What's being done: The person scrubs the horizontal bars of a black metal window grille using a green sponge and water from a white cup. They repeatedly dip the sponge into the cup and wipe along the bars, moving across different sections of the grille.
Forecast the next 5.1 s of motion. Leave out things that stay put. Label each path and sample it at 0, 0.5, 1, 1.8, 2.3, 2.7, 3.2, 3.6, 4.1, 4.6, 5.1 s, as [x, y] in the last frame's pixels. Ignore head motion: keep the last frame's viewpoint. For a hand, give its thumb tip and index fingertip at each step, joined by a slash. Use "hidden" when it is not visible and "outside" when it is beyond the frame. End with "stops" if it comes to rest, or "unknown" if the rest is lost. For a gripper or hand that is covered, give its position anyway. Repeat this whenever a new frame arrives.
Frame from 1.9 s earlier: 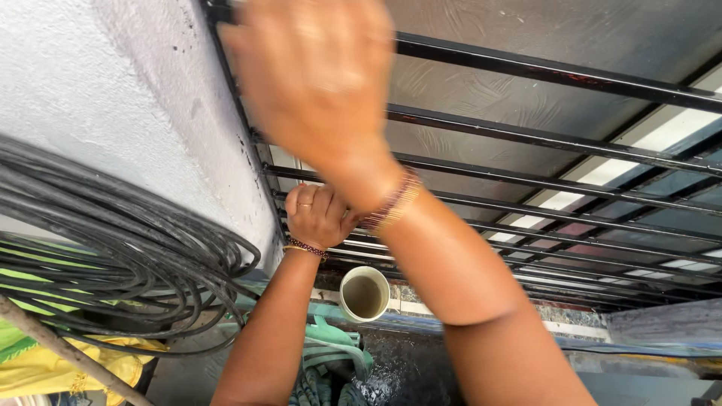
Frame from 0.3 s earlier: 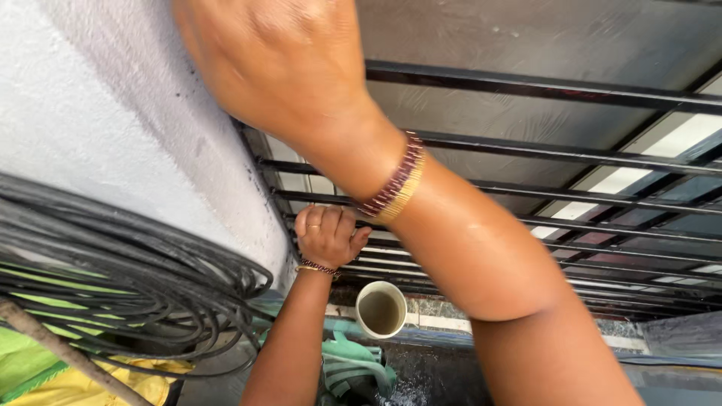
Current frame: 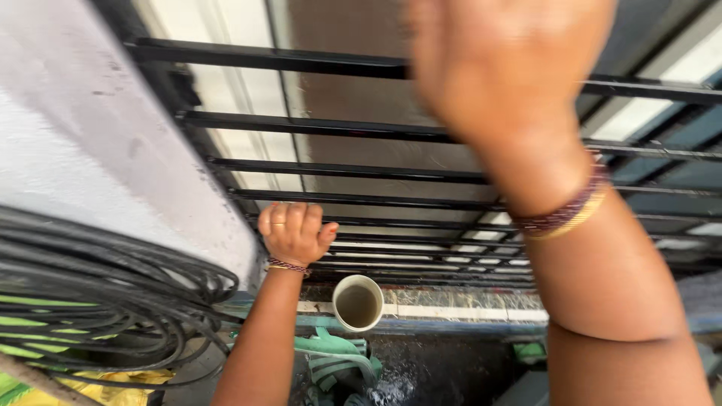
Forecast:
green sponge: hidden hidden hidden hidden hidden hidden [330, 239] [418, 214] [529, 183] [550, 176] [572, 169]
left hand: [333, 221]/[314, 206] [335, 217]/[320, 202] [337, 216]/[320, 202] [328, 222]/[311, 198] [329, 221]/[313, 199] [330, 222]/[313, 200] [326, 219]/[310, 197] [315, 214]/[307, 198] [313, 213]/[311, 201] [318, 214]/[307, 200] [320, 214]/[305, 194]
right hand: [444, 2]/[448, 11] outside unknown

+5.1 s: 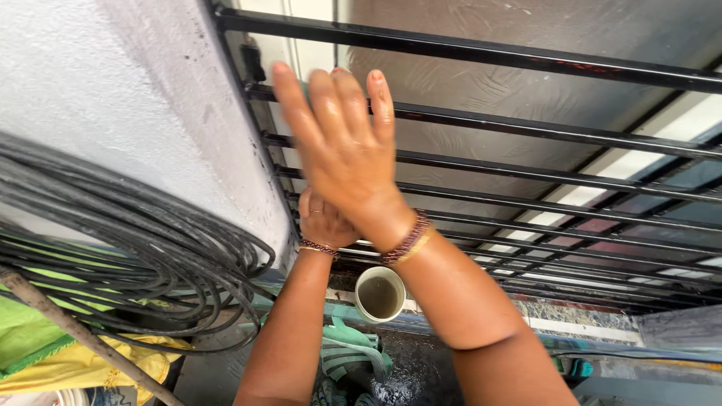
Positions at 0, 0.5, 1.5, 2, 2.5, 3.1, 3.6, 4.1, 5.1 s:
green sponge: [639, 175] [665, 169] hidden hidden hidden hidden hidden hidden hidden
left hand: [364, 200]/[352, 179] [359, 202]/[357, 184] [349, 197]/[336, 168] [354, 204]/[347, 182] [361, 251]/[347, 222] [354, 258]/[347, 225] [357, 261]/[345, 227] [362, 263]/[351, 231] [382, 323]/[356, 281]
right hand: [296, 118]/[299, 69] [650, 171]/[700, 139] [294, 193]/[279, 160] [549, 213]/[548, 195] [413, 215]/[420, 199] [424, 217]/[413, 194] [419, 246]/[408, 234] [393, 245]/[387, 220] [365, 297]/[359, 293]

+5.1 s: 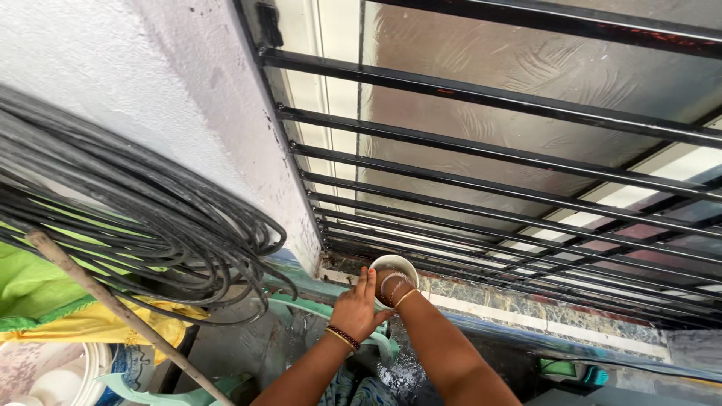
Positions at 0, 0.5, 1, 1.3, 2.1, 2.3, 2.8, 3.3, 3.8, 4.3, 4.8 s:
white cup: [394, 280] [394, 280] [394, 280] [394, 280] [394, 280] [394, 280] [461, 299] [525, 301] [538, 318] [553, 312] [553, 312]
left hand: [391, 312]/[369, 268] [392, 310]/[368, 265] [382, 309]/[368, 277] [381, 311]/[373, 275] [377, 310]/[369, 286] [382, 311]/[376, 291] [427, 322]/[422, 310] [483, 323]/[482, 309] [508, 335]/[509, 319] [546, 339]/[569, 315] [619, 266]/[647, 251]
right hand: [376, 286]/[370, 281] [401, 283]/[392, 272] [338, 226]/[332, 198] [423, 240]/[419, 217] [330, 232]/[326, 204] [365, 244]/[360, 218] [530, 282]/[522, 263] [493, 307]/[490, 300] [524, 314]/[529, 301] [587, 343]/[586, 330] [669, 314]/[684, 298]

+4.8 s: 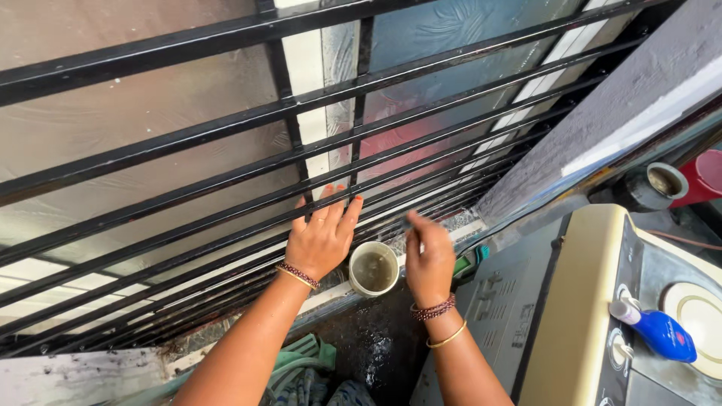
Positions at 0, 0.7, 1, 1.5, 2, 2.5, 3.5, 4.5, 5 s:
green sponge: hidden [531, 126] [514, 147] [366, 213] [360, 184] [566, 100] [449, 130] [346, 144] [564, 56]
right hand: [409, 236]/[406, 219] [536, 136]/[540, 115] [518, 156]/[523, 136] [367, 233]/[365, 210] [377, 199]/[365, 172] [565, 113]/[568, 91] [469, 138]/[462, 101] [384, 151]/[364, 109] [555, 66]/[562, 31]

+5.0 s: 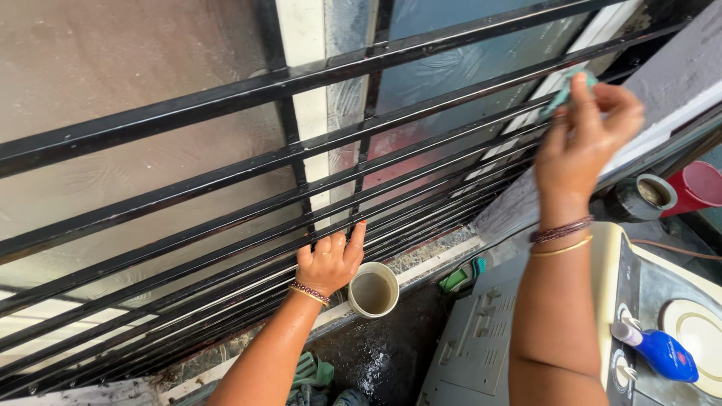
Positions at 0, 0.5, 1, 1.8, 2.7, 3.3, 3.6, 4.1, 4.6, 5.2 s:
green sponge: [566, 92] [552, 100] [691, 54] [435, 107] [475, 27] [630, 26] [673, 26] [593, 119] [606, 92] [625, 54]
right hand: [558, 101]/[564, 70] [549, 122]/[557, 85] [680, 62]/[693, 49] [424, 114]/[421, 112] [483, 51]/[478, 17] outside [660, 53]/[673, 36] [590, 123]/[599, 115] [571, 112]/[565, 98] [627, 87]/[621, 64]

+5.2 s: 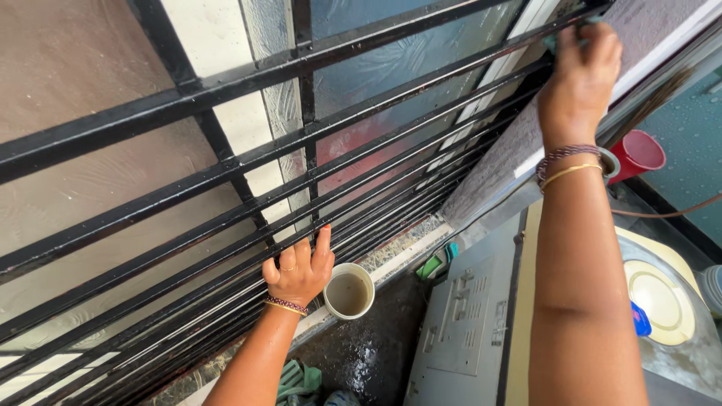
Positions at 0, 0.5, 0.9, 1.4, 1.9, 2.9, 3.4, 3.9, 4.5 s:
green sponge: [570, 34] [574, 24] [574, 45] [584, 2] [593, 20] [520, 95] [503, 111] [508, 127] [496, 131]
right hand: [576, 65]/[567, 43] [580, 73]/[583, 37] [570, 78]/[574, 56] [618, 25]/outside [606, 46]/[607, 21] [523, 114]/[523, 100] [513, 119]/[507, 110] [497, 149]/[504, 122] [489, 142]/[490, 129]

